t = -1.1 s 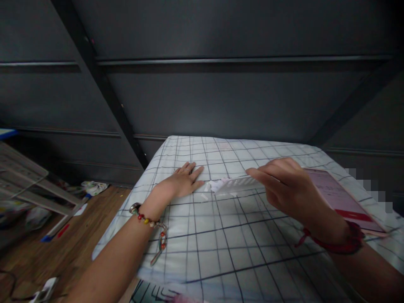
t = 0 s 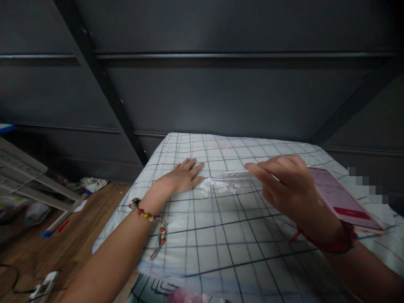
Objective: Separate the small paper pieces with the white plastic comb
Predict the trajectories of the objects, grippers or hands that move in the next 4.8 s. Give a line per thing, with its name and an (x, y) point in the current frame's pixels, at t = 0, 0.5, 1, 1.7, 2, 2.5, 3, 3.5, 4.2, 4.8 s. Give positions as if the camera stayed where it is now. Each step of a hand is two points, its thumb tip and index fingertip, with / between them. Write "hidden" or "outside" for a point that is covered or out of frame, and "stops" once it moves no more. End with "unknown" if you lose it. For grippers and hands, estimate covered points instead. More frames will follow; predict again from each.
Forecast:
white slotted plastic comb: (235, 177) (234, 178) (226, 182) (224, 181) (234, 175) (223, 184) (219, 191) (240, 179) (215, 201) (244, 212)
pile of small white paper pieces: (217, 186) (217, 186) (217, 185) (217, 185) (218, 186) (217, 186) (220, 185) (224, 184) (223, 181) (231, 181)
left hand: (203, 178)/(202, 165) (202, 177)/(200, 164) (200, 177)/(199, 163) (199, 177)/(199, 164) (199, 176)/(199, 164) (200, 176)/(201, 163) (199, 176)/(199, 162) (198, 176)/(198, 163) (196, 178)/(194, 165) (214, 191)/(215, 167)
right hand: (264, 174)/(242, 174) (257, 173)/(240, 174) (252, 175)/(237, 178) (252, 175)/(236, 177) (264, 170)/(245, 172) (248, 177)/(231, 179) (249, 182)/(233, 186) (268, 171)/(247, 172) (240, 192)/(229, 196) (273, 187)/(257, 199)

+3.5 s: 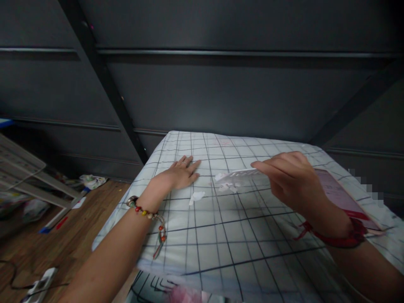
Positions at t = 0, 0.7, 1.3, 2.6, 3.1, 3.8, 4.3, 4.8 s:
white slotted plastic comb: (241, 178) (217, 200) (246, 211) (292, 260) outside (278, 176) (247, 164) (250, 168)
pile of small white paper pieces: (224, 183) (224, 180) (232, 180) (232, 180) (232, 180) (232, 180) (233, 182) (227, 187)
left hand: (198, 174)/(199, 161) (196, 176)/(194, 164) (215, 190)/(216, 166) (243, 221)/(248, 211) (258, 250)/(271, 231) (211, 174)/(213, 161) (205, 175)/(208, 165) (205, 176)/(207, 165)
right hand: (270, 170)/(249, 171) (242, 190)/(231, 195) (276, 187)/(259, 198) (334, 240)/(296, 232) outside/(364, 285) (312, 168)/(281, 163) (271, 158)/(249, 154) (276, 160)/(255, 157)

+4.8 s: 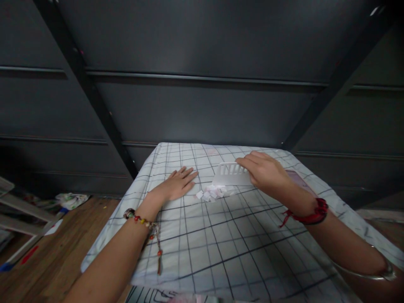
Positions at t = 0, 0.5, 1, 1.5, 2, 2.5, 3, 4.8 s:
white slotted plastic comb: (232, 174) (229, 180) (230, 189) (246, 208) (234, 214) (240, 213) (249, 223) (257, 250)
pile of small white paper pieces: (215, 193) (211, 198) (209, 204) (213, 209) (213, 211) stops
right hand: (251, 166)/(235, 164) (248, 171)/(232, 171) (262, 181)/(241, 183) (277, 197)/(254, 199) (263, 202)/(245, 206) (269, 200)/(249, 204) (283, 212)/(263, 217) (290, 242)/(272, 244)

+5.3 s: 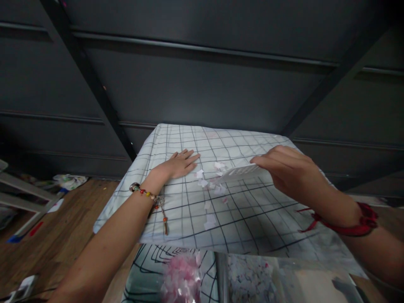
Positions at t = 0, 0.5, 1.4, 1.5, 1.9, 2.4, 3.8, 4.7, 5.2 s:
white slotted plastic comb: (242, 173) (252, 186) (253, 189) (257, 192) (259, 195) (250, 180) (260, 188) (246, 179) (254, 182)
right hand: (272, 164)/(251, 167) (286, 177)/(265, 181) (292, 182)/(269, 184) (295, 185)/(270, 187) (296, 186)/(272, 188) (283, 177)/(263, 180) (292, 178)/(269, 181) (277, 171)/(258, 176) (291, 176)/(267, 179)

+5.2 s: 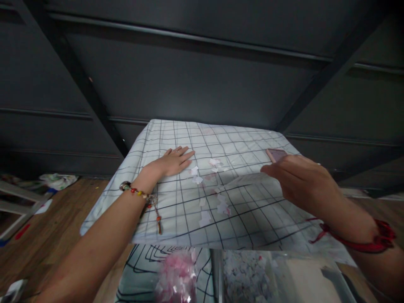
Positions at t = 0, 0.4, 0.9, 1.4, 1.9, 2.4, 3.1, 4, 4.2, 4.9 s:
white slotted plastic comb: (247, 178) (246, 181) (242, 182) (230, 179) (242, 172) (237, 166) (245, 177) (232, 167) (227, 170) (226, 178)
right hand: (283, 172)/(260, 176) (281, 173)/(261, 177) (271, 172)/(252, 176) (262, 169)/(243, 173) (275, 166)/(253, 166) (264, 159)/(246, 160) (279, 171)/(258, 173) (260, 164)/(243, 165) (257, 164)/(238, 164) (252, 171)/(236, 176)

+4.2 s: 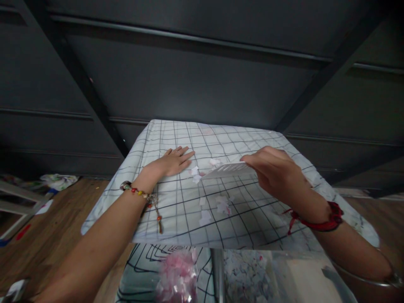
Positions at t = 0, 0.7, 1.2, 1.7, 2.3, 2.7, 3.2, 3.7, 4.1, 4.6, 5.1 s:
white slotted plastic comb: (229, 170) (227, 178) (226, 180) (223, 201) (248, 184) (273, 204) (276, 189) (275, 185) (278, 191) (262, 187) (253, 174)
pile of small white paper pieces: (210, 181) (210, 181) (210, 181) (209, 175) (236, 165) stops
left hand: (190, 162)/(193, 153) (190, 163)/(193, 154) (190, 162)/(193, 153) (190, 162)/(193, 153) (191, 161)/(193, 152) (193, 160)/(195, 151) (211, 175)/(220, 160) (216, 197)/(229, 173) (216, 197)/(229, 174) (216, 194)/(228, 171) (211, 188)/(223, 165)
right hand: (258, 163)/(239, 164) (253, 170)/(237, 176) (254, 173)/(238, 178) (249, 182)/(237, 191) (281, 171)/(263, 175) (310, 187)/(289, 190) (310, 181)/(287, 181) (309, 181)/(285, 181) (313, 187)/(291, 186) (292, 178)/(273, 181) (284, 165)/(263, 168)

